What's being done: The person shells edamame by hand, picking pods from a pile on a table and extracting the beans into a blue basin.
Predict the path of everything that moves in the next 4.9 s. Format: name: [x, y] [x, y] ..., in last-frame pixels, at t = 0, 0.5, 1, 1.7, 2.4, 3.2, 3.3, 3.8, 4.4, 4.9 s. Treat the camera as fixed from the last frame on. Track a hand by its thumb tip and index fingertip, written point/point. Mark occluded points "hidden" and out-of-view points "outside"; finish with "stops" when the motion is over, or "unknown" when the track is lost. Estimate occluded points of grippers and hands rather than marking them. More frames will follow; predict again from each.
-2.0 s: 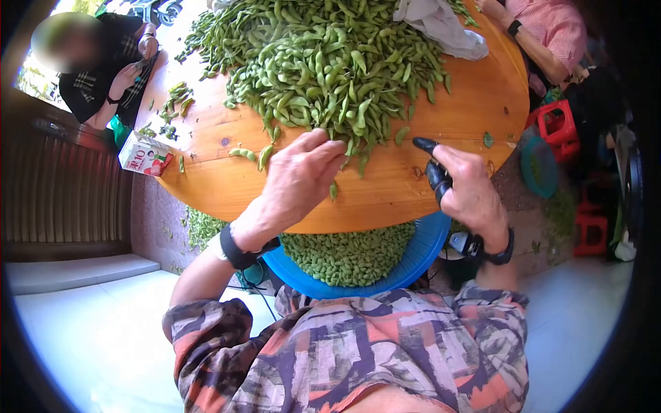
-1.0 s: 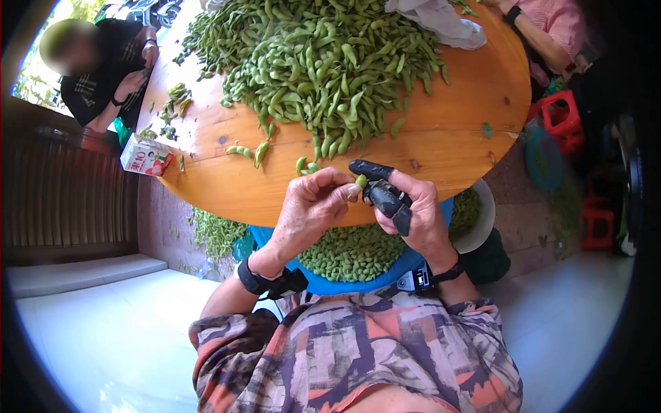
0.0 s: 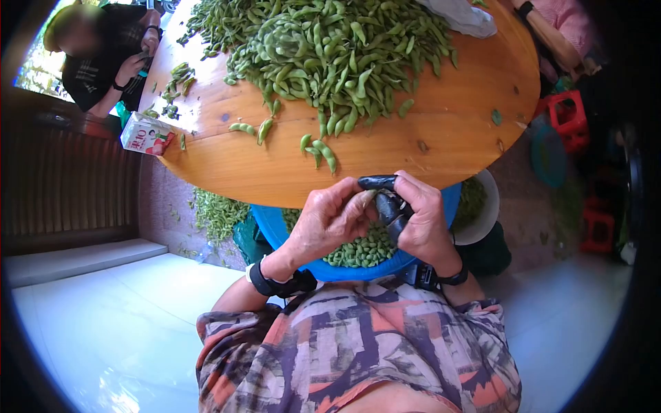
green edamame pod: [372, 197] [425, 220] [417, 197] hidden hidden hidden hidden hidden hidden hidden
green edamame pod: [243, 128] [243, 128] [243, 128] [244, 124] [372, 164] [380, 183] [382, 184] [363, 168] [379, 167] [470, 195]
left hand: [368, 197]/[372, 205] [372, 235]/[394, 213] [402, 211]/[409, 170] [235, 125]/[241, 117] [361, 174]/[360, 178] [381, 195]/[380, 176] [378, 195]/[383, 172] [368, 177]/[380, 169] [375, 172]/[386, 175] [383, 250]/[397, 234]
right hand: [389, 212]/[382, 190] [435, 226]/[430, 213] [434, 202]/[435, 188] [489, 176]/[481, 155] [387, 182]/[371, 170] [403, 203]/[399, 191] [405, 203]/[401, 192] [373, 209]/[378, 179] [398, 188]/[393, 169] [506, 193]/[473, 184]

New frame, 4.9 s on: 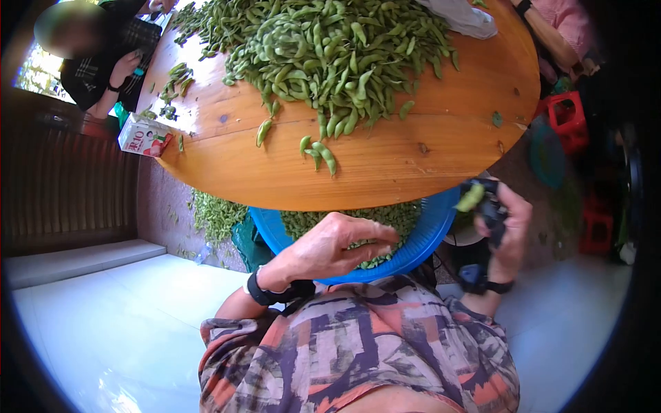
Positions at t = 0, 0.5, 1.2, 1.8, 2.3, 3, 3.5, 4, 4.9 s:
green edamame pod: [326, 157] [354, 166] [392, 180] [386, 191] [372, 179] [384, 180] [394, 186] [387, 192] hidden
left hand: [383, 252]/[397, 237] [341, 146]/[350, 132] [380, 181]/[381, 193] [394, 200]/[390, 182] [376, 184]/[392, 170] [382, 181]/[392, 190] [394, 202]/[388, 193] [378, 192]/[388, 215] [297, 139]/[293, 134]
right hand: [507, 195]/[474, 186] [460, 200]/[453, 170] [409, 189]/[392, 179] [410, 212]/[402, 193] [381, 209]/[388, 192] [407, 195]/[397, 183] [404, 196]/[396, 181] [401, 198]/[389, 186] [469, 196]/[459, 174]

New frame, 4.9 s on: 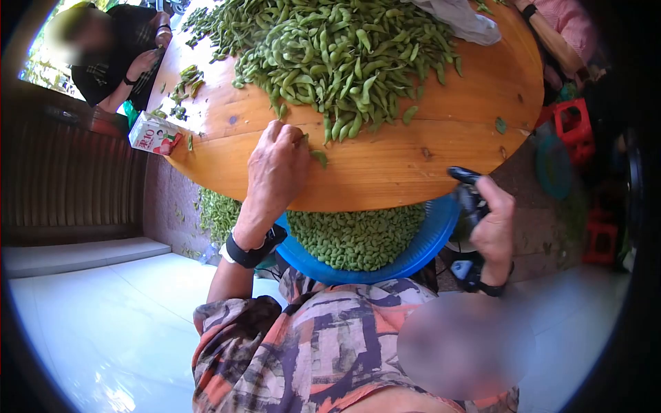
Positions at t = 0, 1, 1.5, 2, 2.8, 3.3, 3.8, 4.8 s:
short green edamame pod: [304, 139] [382, 202] [440, 200] [486, 198] hidden hidden hidden hidden
green edamame pod: [272, 134] [272, 134] [272, 134] [313, 149] [378, 178] [379, 197] [379, 202] [482, 195]
left hand: [303, 141]/[299, 136] [373, 198]/[377, 206] [346, 241]/[340, 238] [276, 138]/[274, 130] [370, 184]/[369, 192] [366, 192]/[376, 205] [386, 213]/[384, 194] [375, 226]/[391, 223]
right hand: [470, 199]/[461, 177] [399, 210]/[385, 195] [414, 227]/[403, 207] [520, 193]/[506, 179] [394, 193]/[374, 181] [403, 208]/[386, 206] [404, 222]/[402, 210] [497, 212]/[494, 199]

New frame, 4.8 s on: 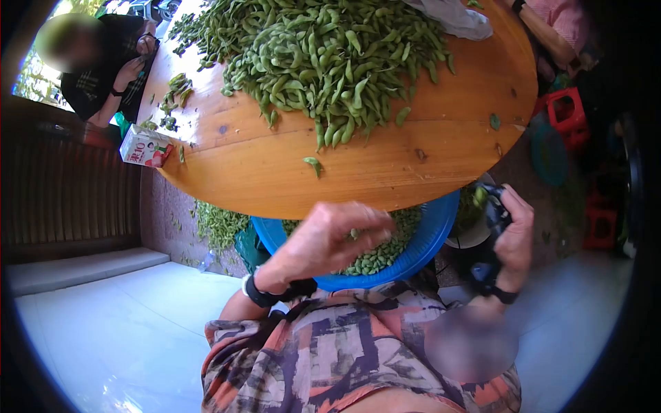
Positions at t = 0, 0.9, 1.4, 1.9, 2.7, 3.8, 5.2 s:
green edamame pod: [320, 135] [368, 180] [377, 192] [377, 203] [352, 193] [510, 194] hidden
left hand: [372, 232]/[387, 229] [364, 198]/[361, 191] [368, 205]/[366, 196] [378, 211]/[375, 185] [353, 195]/[371, 180] [303, 149]/[300, 138] [362, 201]/[370, 205]
right hand: [494, 211]/[491, 198] [383, 198]/[367, 185] [397, 199]/[377, 195] [393, 212]/[380, 210] [362, 233]/[365, 202] [521, 215]/[519, 193] [402, 198]/[383, 189]

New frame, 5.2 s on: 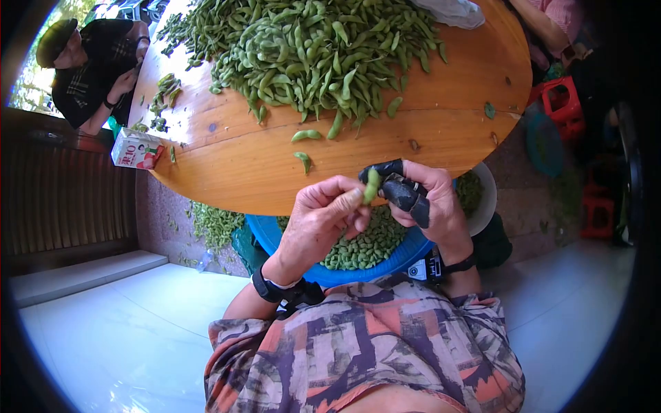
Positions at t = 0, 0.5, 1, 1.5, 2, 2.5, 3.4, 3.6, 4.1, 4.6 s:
long green edamame pod: [372, 186] [379, 195] [386, 209] [419, 186] [444, 168] [413, 180] [380, 210] [373, 216] [375, 232] [370, 242]
left hand: [355, 192]/[363, 196] [378, 202]/[373, 194] [379, 198]/[392, 185] [374, 184]/[373, 173] [427, 178]/[446, 158] [401, 192]/[402, 190] [378, 222]/[372, 218] [366, 222]/[376, 232] [380, 236]/[382, 246] [366, 227]/[377, 247]
right hand: [396, 188]/[376, 180] [389, 202]/[380, 185] [510, 197]/[509, 178] [436, 172]/[427, 154] [505, 173]/[494, 149] [433, 195]/[412, 178] [390, 224]/[381, 217] [392, 233]/[382, 228] [385, 227]/[373, 212] [389, 225]/[369, 209]

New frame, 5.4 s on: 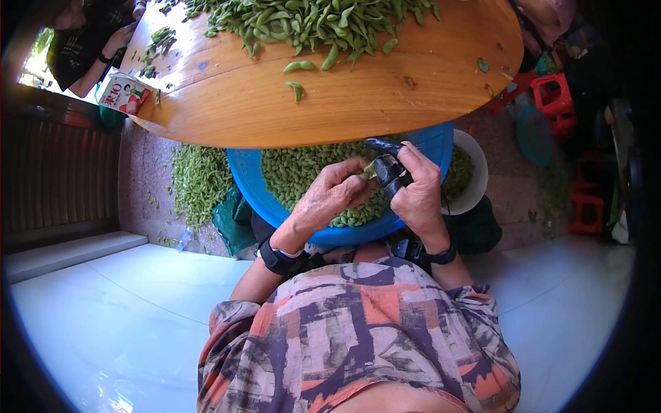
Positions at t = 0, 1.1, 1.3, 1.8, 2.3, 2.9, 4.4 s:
long green edamame pod: [370, 170] [385, 166] [386, 163] [388, 155] [372, 170] hidden hidden
green edamame pod: [299, 66] [299, 66] [299, 66] [299, 66] [299, 66] [299, 66] [372, 153]
left hand: [365, 176]/[376, 178] [375, 180]/[371, 179] [376, 177]/[376, 177] [365, 162]/[378, 171] [365, 166]/[375, 174] [311, 120]/[322, 110] [385, 163]/[381, 144]
right hand: [387, 167]/[380, 143] [392, 175]/[387, 140] [394, 171]/[389, 136] [400, 165]/[382, 147] [384, 184]/[381, 164] [511, 168]/[519, 152] [392, 172]/[387, 160]

